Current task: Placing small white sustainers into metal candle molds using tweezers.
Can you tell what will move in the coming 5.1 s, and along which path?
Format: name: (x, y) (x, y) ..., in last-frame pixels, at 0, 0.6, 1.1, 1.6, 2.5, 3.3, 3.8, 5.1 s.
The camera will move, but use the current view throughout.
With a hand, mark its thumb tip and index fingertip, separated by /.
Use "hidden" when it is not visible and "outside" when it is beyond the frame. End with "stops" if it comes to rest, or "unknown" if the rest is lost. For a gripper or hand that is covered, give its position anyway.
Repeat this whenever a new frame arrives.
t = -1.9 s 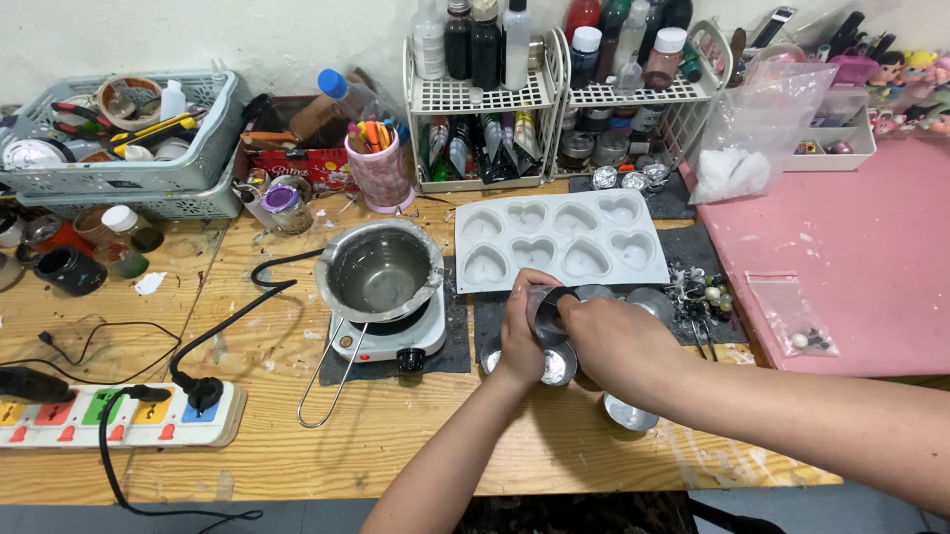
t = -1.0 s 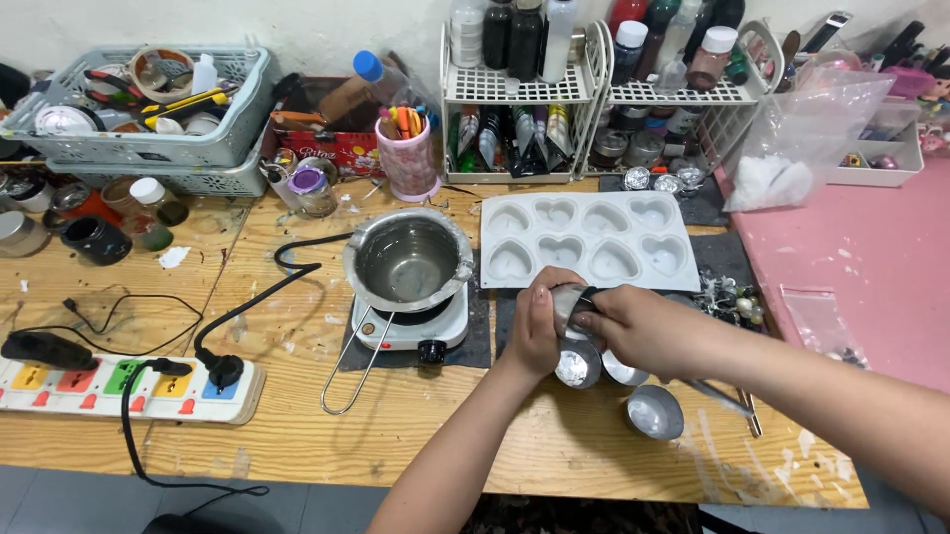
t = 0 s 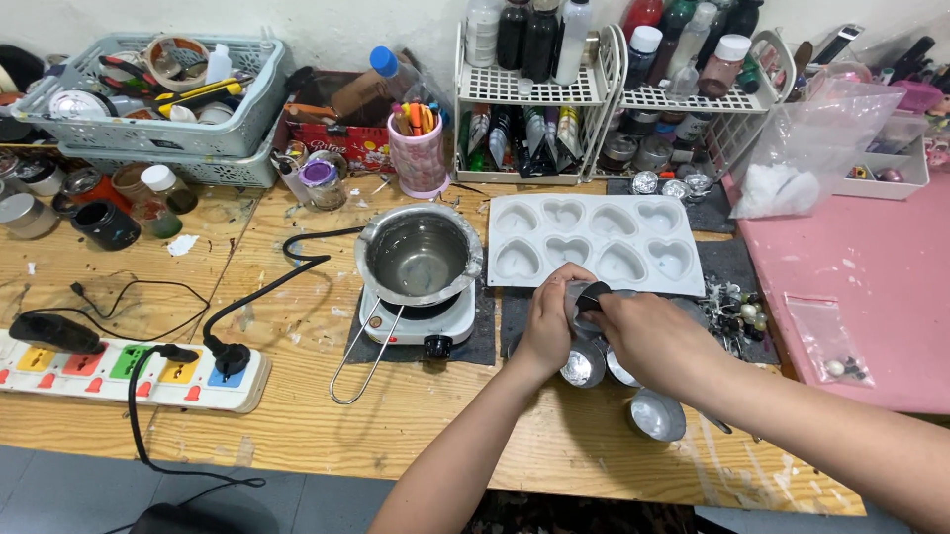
small metal candle cup: (585, 306) (574, 292) (582, 293) (589, 301) (640, 404) (633, 384) (611, 302) (576, 302)
metal spoon: (598, 301) (625, 329) (494, 227) (476, 204) (496, 319) (435, 231) (576, 219) (604, 298)
left hand: (558, 277)/(593, 290) (540, 268)/(569, 279) (544, 265)/(572, 287) (560, 275)/(583, 292) (652, 367)/(663, 398) (634, 353)/(652, 372) (580, 275)/(607, 291) (552, 307)/(580, 276)
right hand: (599, 316)/(613, 326) (580, 306)/(601, 334) (485, 228)/(515, 239) (472, 225)/(480, 207) (514, 316)/(500, 308) (445, 245)/(438, 228) (594, 235)/(574, 228) (649, 323)/(648, 309)

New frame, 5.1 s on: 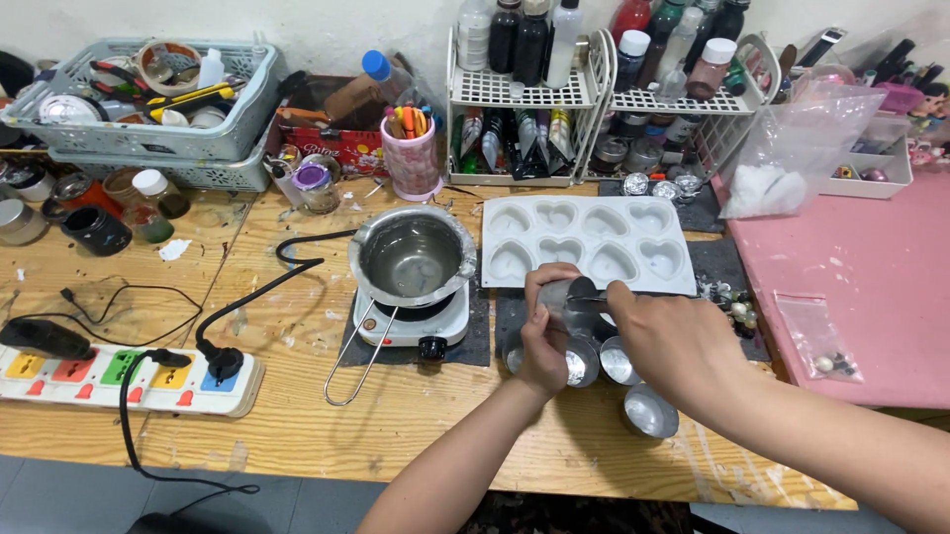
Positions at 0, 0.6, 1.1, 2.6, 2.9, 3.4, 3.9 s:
left hand: (541, 308)/(569, 276) (540, 298)/(574, 287) (547, 273)/(587, 296) (547, 277)/(589, 301) (547, 277)/(589, 296) (553, 283)/(573, 320) (545, 278)/(583, 297)
right hand: (638, 322)/(637, 308) (585, 320)/(605, 332) (594, 314)/(616, 329) (603, 323)/(612, 323) (596, 314)/(611, 323) (624, 328)/(618, 322) (589, 323)/(604, 331)

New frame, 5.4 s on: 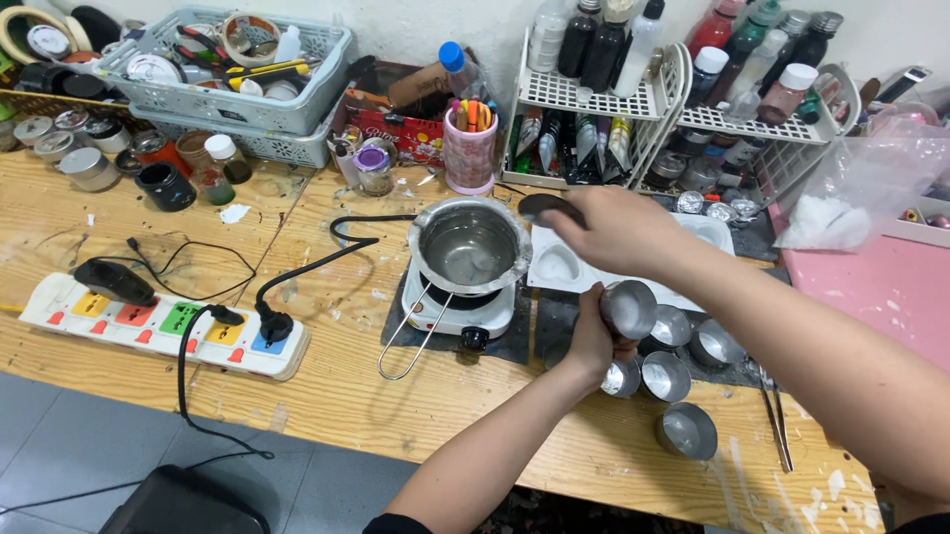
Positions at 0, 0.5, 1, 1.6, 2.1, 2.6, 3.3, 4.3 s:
small metal candle cup: (628, 309) (645, 319) (647, 328) (642, 331) (652, 330) (644, 324) (651, 337) (653, 339)
metal spoon: (552, 209) (693, 316) (663, 327) (676, 315) (678, 325) (661, 322) (659, 329) (698, 384)
left hand: (596, 281)/(620, 326) (614, 287)/(657, 297) (626, 306)/(649, 304) (621, 297)/(650, 310) (631, 309)/(658, 308) (621, 280)/(653, 315) (644, 303)/(644, 340) (654, 331)/(665, 324)
right hand: (545, 220)/(567, 223) (705, 334)/(706, 310) (711, 356)/(708, 345) (724, 351)/(720, 328) (695, 353)/(700, 341) (709, 351)/(703, 324) (696, 363)/(688, 355) (655, 358)/(670, 386)

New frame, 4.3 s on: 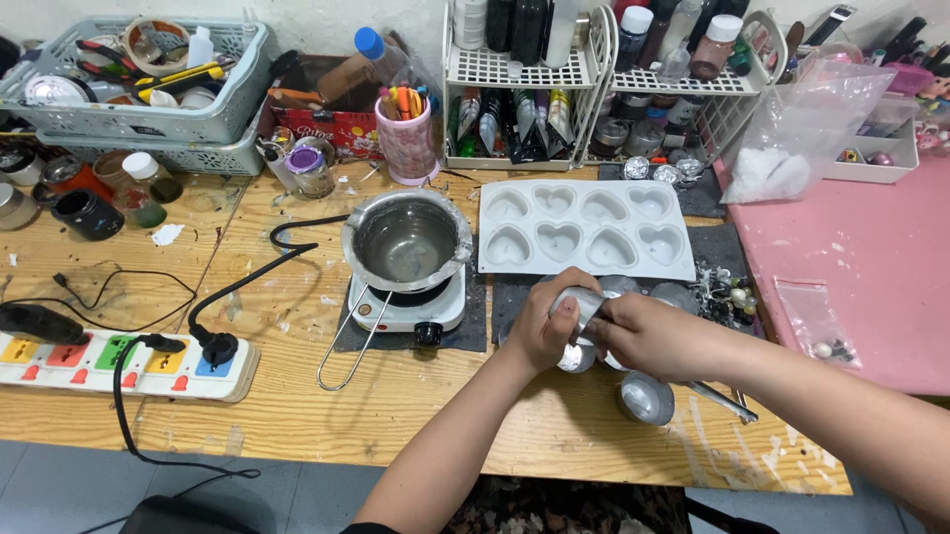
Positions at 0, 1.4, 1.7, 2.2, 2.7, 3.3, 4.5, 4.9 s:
small metal candle cup: (579, 311) (565, 288) (567, 290) (567, 291) (569, 292) (569, 295) (579, 316) (581, 322)
metal spoon: (631, 349) (461, 216) (458, 219) (456, 212) (452, 212) (452, 205) (605, 323) (593, 316)
left hand: (575, 304)/(592, 294) (528, 260)/(560, 263) (532, 261)/(561, 271) (534, 262)/(561, 276) (535, 263)/(563, 281) (538, 262)/(570, 279) (545, 294)/(591, 291) (558, 289)/(595, 307)
right hand: (588, 329)/(606, 354) (452, 233)/(486, 213) (448, 231)/(492, 216) (447, 224)/(494, 209) (442, 229)/(494, 204) (446, 225)/(494, 201) (661, 343)/(644, 317) (633, 336)/(632, 329)

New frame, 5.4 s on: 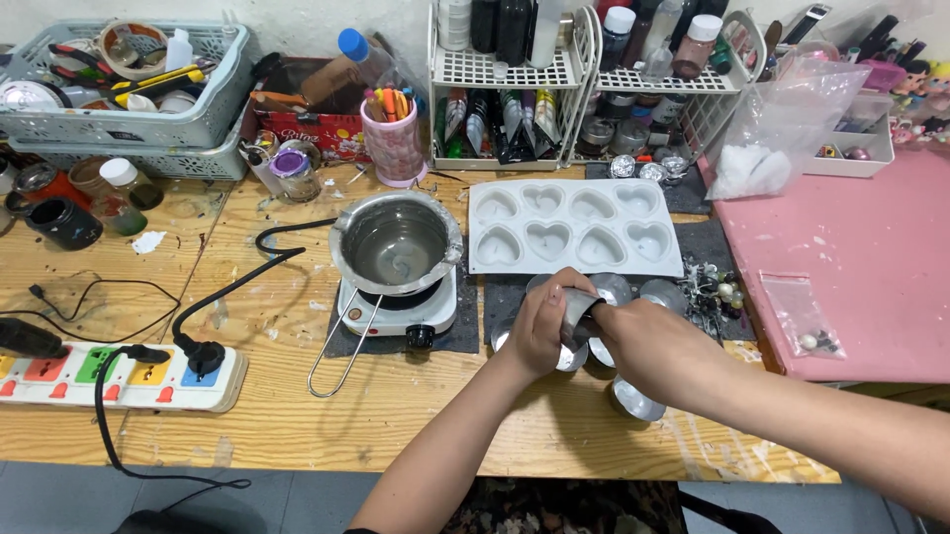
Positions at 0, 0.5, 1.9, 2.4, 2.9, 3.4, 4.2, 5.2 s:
small metal candle cup: (576, 314) (588, 320) (545, 285) (542, 280) (605, 334) (579, 292) (586, 296) (608, 351)
metal spoon: (592, 316) (647, 356) (602, 318) (465, 217) (516, 230) (607, 279) (634, 280) (638, 358)
left hand: (556, 290)/(589, 299) (574, 305)/(598, 300) (500, 276)/(536, 258) (502, 264)/(548, 265) (584, 294)/(618, 309) (545, 266)/(598, 281) (564, 271)/(601, 285) (618, 312)/(644, 322)
right hand: (610, 337)/(613, 338) (596, 332)/(613, 366) (561, 283)/(573, 326) (448, 228)/(483, 236) (521, 242)/(524, 230) (615, 303)/(596, 262) (654, 291)/(620, 252) (470, 310)/(467, 295)

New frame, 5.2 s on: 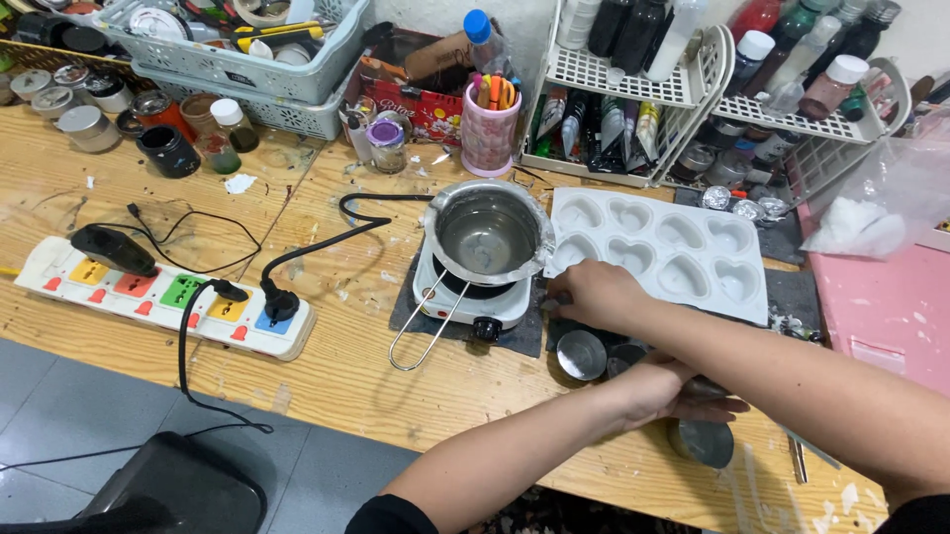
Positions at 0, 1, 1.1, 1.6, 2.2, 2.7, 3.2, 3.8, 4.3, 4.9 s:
small metal candle cup: (695, 386) (695, 349) (689, 345) (688, 332) (689, 329) (680, 325) (667, 335) (660, 323) (669, 324) (659, 326)
metal spoon: (727, 400) (732, 370) (733, 362) (751, 342) (719, 351) (694, 331) (672, 329) (676, 317) stops
left hand: (717, 349)/(739, 364) (693, 339)/(706, 346) (676, 324)/(699, 333) (661, 297)/(697, 305) (659, 302)/(699, 300) (652, 314)/(678, 295) (643, 315)/(673, 310) (631, 295)/(669, 301) (647, 304)/(677, 303) (637, 293)/(671, 312)
right hand: (555, 313)/(552, 298) (635, 234)/(631, 220) (736, 249)/(733, 237) (755, 367)/(755, 327) (749, 372)/(750, 346) (735, 379)/(735, 356) (704, 378)/(699, 359) (696, 356)/(697, 343) (692, 341)/(695, 332) (698, 343)/(695, 329)

